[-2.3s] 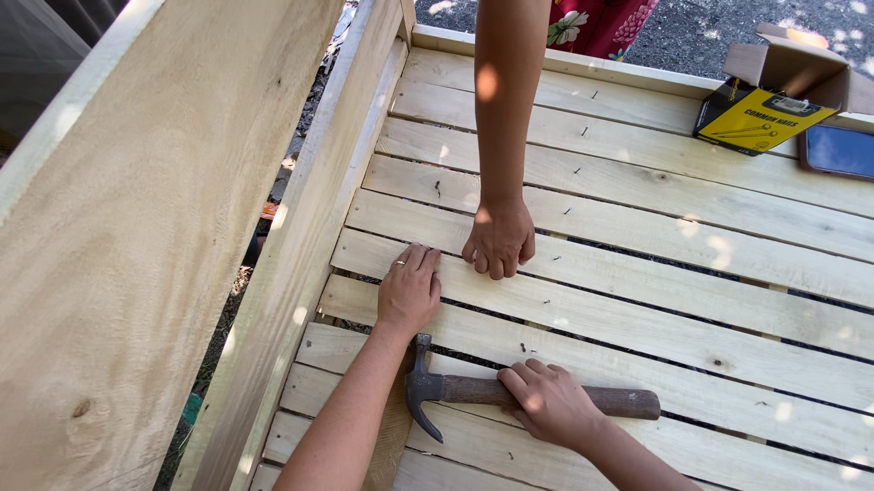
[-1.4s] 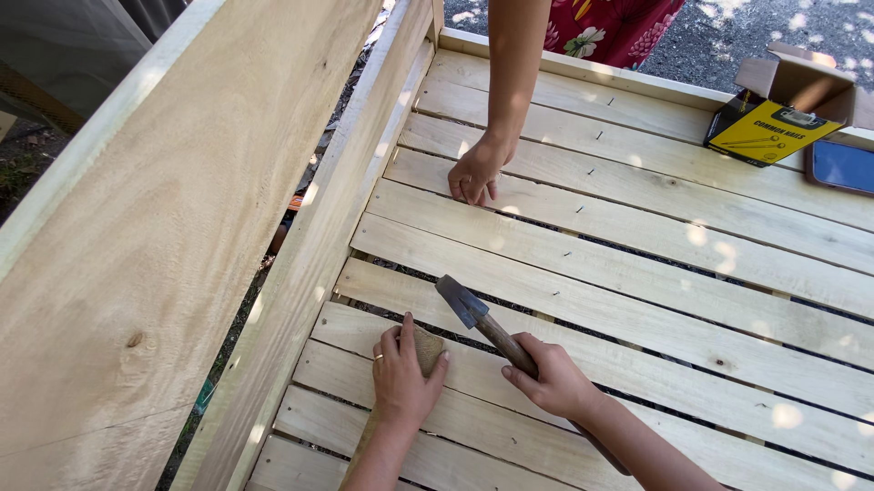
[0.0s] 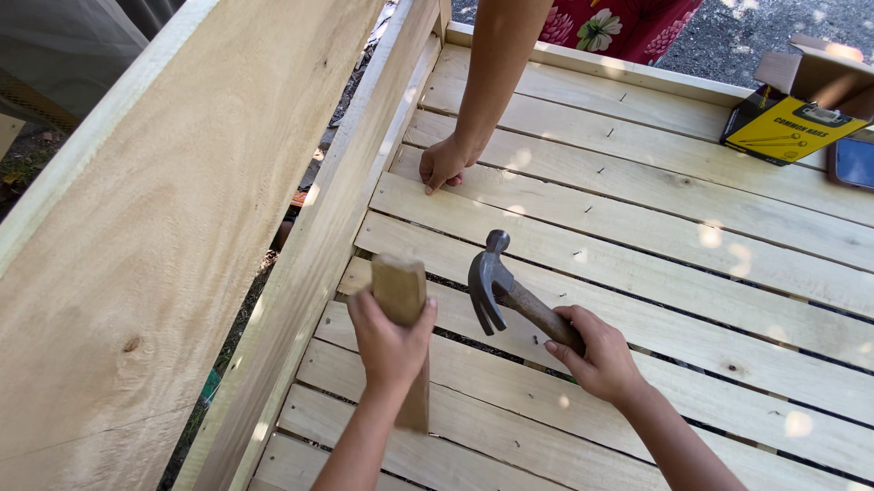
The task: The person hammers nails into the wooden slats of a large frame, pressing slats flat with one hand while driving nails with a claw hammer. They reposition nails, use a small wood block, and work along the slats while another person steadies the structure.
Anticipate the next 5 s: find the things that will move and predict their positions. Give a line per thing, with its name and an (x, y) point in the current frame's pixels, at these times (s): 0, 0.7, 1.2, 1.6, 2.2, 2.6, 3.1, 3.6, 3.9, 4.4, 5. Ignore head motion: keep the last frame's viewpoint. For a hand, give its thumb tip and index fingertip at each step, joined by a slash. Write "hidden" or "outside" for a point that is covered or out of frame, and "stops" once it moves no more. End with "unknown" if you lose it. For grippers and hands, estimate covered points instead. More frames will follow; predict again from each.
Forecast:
claw hammer with wooden handle: (541, 316) (582, 314) (572, 302) (565, 306) (601, 291) (591, 287) (550, 244) (468, 188) (459, 186) (466, 179) (472, 177)
wedge-shaped wood block: (404, 327) (412, 211) (462, 215) (456, 213) (424, 226) (424, 225) (427, 229) (438, 222) (443, 223) (440, 217) (431, 226)
left hand: (432, 302)/(382, 286) (442, 209)/(368, 186) (502, 217)/(446, 186) (498, 218)/(444, 190) (470, 224)/(409, 201) (471, 226)/(409, 201) (472, 226)/(414, 204) (481, 221)/(423, 199) (484, 222)/(423, 199) (484, 220)/(422, 196) (476, 221)/(417, 199)
right hand: (547, 343)/(555, 316) (568, 323)/(564, 311) (575, 328)/(585, 341) (555, 321)/(570, 345) (602, 292)/(579, 296) (586, 290)/(568, 295) (536, 259)/(540, 261) (454, 198)/(472, 194) (448, 194)/(466, 189) (447, 188)/(468, 183) (458, 184)/(480, 182)

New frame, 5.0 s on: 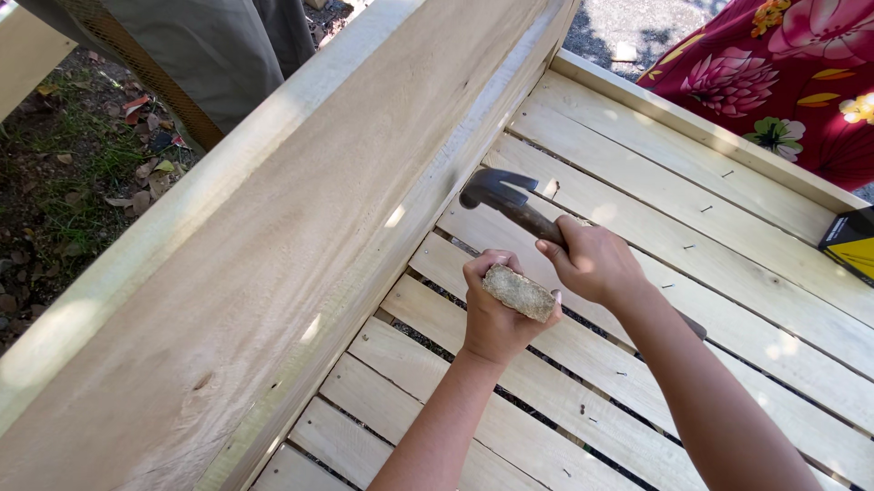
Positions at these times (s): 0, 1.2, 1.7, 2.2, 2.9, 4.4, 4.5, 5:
claw hammer with wooden handle: (557, 239) (519, 260) (566, 363) (588, 421) outside stops
wedge-shaped wood block: (516, 296) (418, 371) (398, 374) (414, 400) (413, 408) stops
left hand: (561, 297)/(503, 258) (454, 346)/(410, 313) (450, 356)/(402, 322) (465, 335)/(424, 309) (514, 317)/(512, 299) (501, 323)/(509, 297) stops
right hand: (540, 243)/(561, 244) (503, 259)/(526, 267) (556, 376)/(571, 381) (574, 432)/(588, 406) (557, 469)/(566, 450) (523, 307)/(539, 259) (524, 310)/(542, 258) (523, 294)/(537, 258)

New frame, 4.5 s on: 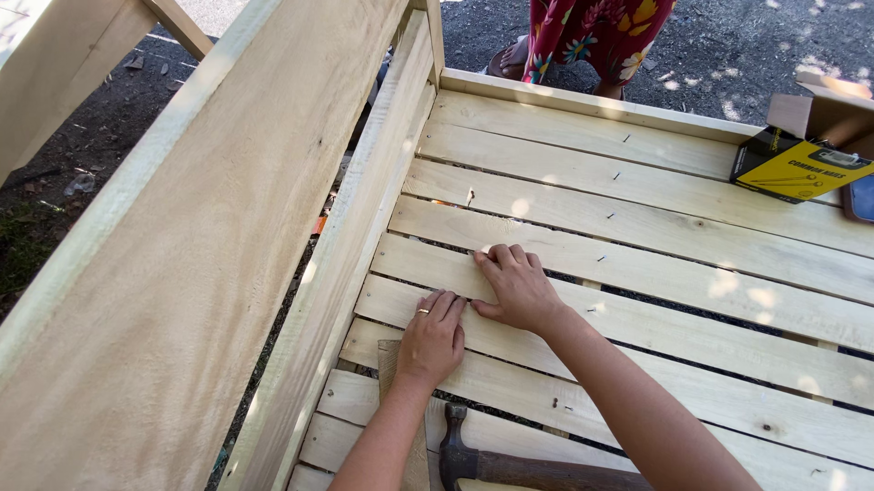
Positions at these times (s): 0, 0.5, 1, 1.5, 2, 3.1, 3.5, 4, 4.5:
wedge-shaped wood block: (407, 430) (407, 430) (407, 430) (407, 430) (405, 421) (567, 328) (566, 290) (531, 300) (504, 298)
left hand: (459, 324)/(460, 299) (457, 325)/(460, 297) (454, 328)/(458, 297) (440, 317)/(458, 297) (445, 300)/(458, 305) (441, 332)/(458, 298) (438, 332)/(457, 297) (488, 342)/(479, 290) (511, 322)/(505, 303)
right hand: (477, 306)/(480, 253) (473, 292)/(476, 254) (468, 299)/(469, 253) (448, 408)/(471, 407) (384, 460)/(369, 387) (573, 299)/(572, 276) (546, 306)/(551, 270) (511, 322)/(512, 296) outside/(525, 443)

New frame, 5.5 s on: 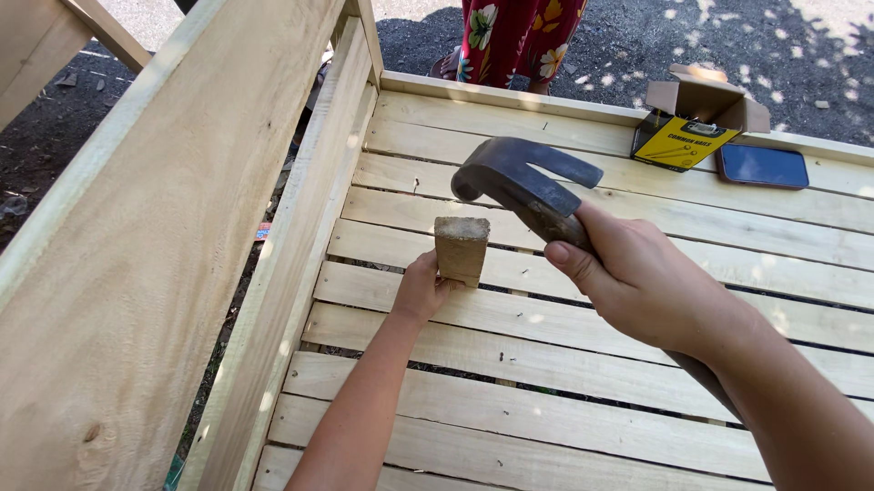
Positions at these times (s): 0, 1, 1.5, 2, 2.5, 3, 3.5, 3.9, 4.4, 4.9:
claw hammer with wooden handle: (594, 252) (559, 374) (518, 393) (516, 381) stops
left hand: (462, 285)/(454, 259) (408, 286)/(401, 264) (404, 274)/(401, 239) (403, 262)/(402, 241) (400, 264)/(396, 246) (396, 280)/(398, 249) (405, 273)/(405, 254) (408, 269)/(406, 250) (407, 273)/(405, 252) (406, 278)/(403, 257)
right hand: (531, 241)/(557, 241) (531, 376)/(538, 356) (500, 397)/(499, 375) (572, 296)/(578, 269) (569, 300)/(579, 274) (573, 298)/(581, 271) (577, 301)/(578, 285) stops

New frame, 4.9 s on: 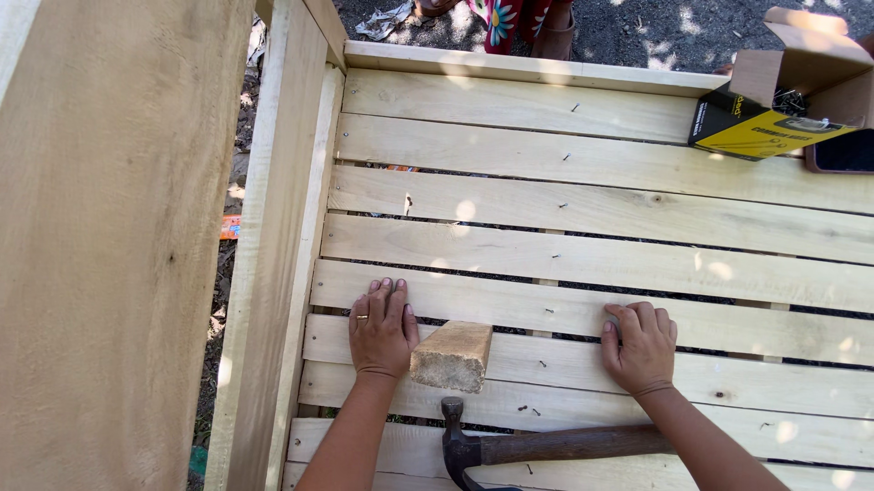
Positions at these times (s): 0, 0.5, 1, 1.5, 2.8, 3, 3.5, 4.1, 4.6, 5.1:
claw hammer with wooden handle: (544, 446) (544, 446) (544, 446) (544, 446) (454, 418) (406, 378) (392, 346) (425, 370) (389, 339) (379, 339)
left hand: (406, 309)/(401, 283) (405, 311)/(400, 285) (404, 309)/(401, 285) (406, 304)/(403, 281) (372, 332)/(321, 304) (370, 333)/(323, 307) (361, 332)/(329, 303) (351, 336)/(331, 306) (336, 343)/(328, 337) (343, 345)/(329, 321)
right hand: (609, 325)/(609, 308) (609, 326)/(607, 311) (606, 323)/(604, 313) (606, 320)/(605, 310) (432, 402)/(446, 415) (360, 338)/(387, 333) (352, 320)/(379, 312) (398, 372)/(415, 359) (355, 328)/(378, 322) (336, 327)/(366, 326)

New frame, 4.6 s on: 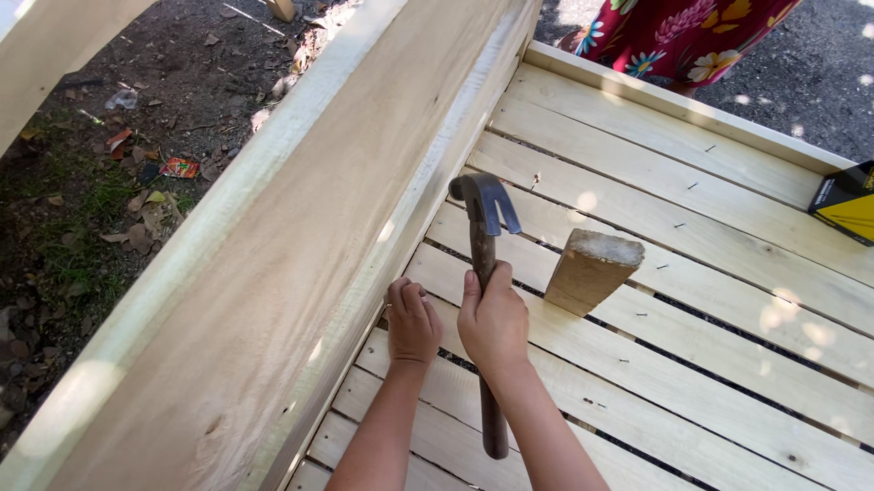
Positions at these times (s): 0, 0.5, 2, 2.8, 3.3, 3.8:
claw hammer with wooden handle: (488, 300) (496, 285) (481, 300) (558, 437) stops
wedge-shaped wood block: (593, 271) (593, 271) (593, 271) (593, 271) (594, 223) (661, 207)
left hand: (424, 296)/(420, 287) (432, 298)/(431, 271) (418, 299)/(425, 266) (508, 300)/(511, 270) (489, 306)/(501, 276) (488, 306)/(501, 280)
right hand: (468, 275)/(484, 280) (474, 255)/(493, 267) (453, 266)/(476, 271) (547, 461)/(545, 430) (539, 251)/(595, 228) (639, 241)/(636, 208)

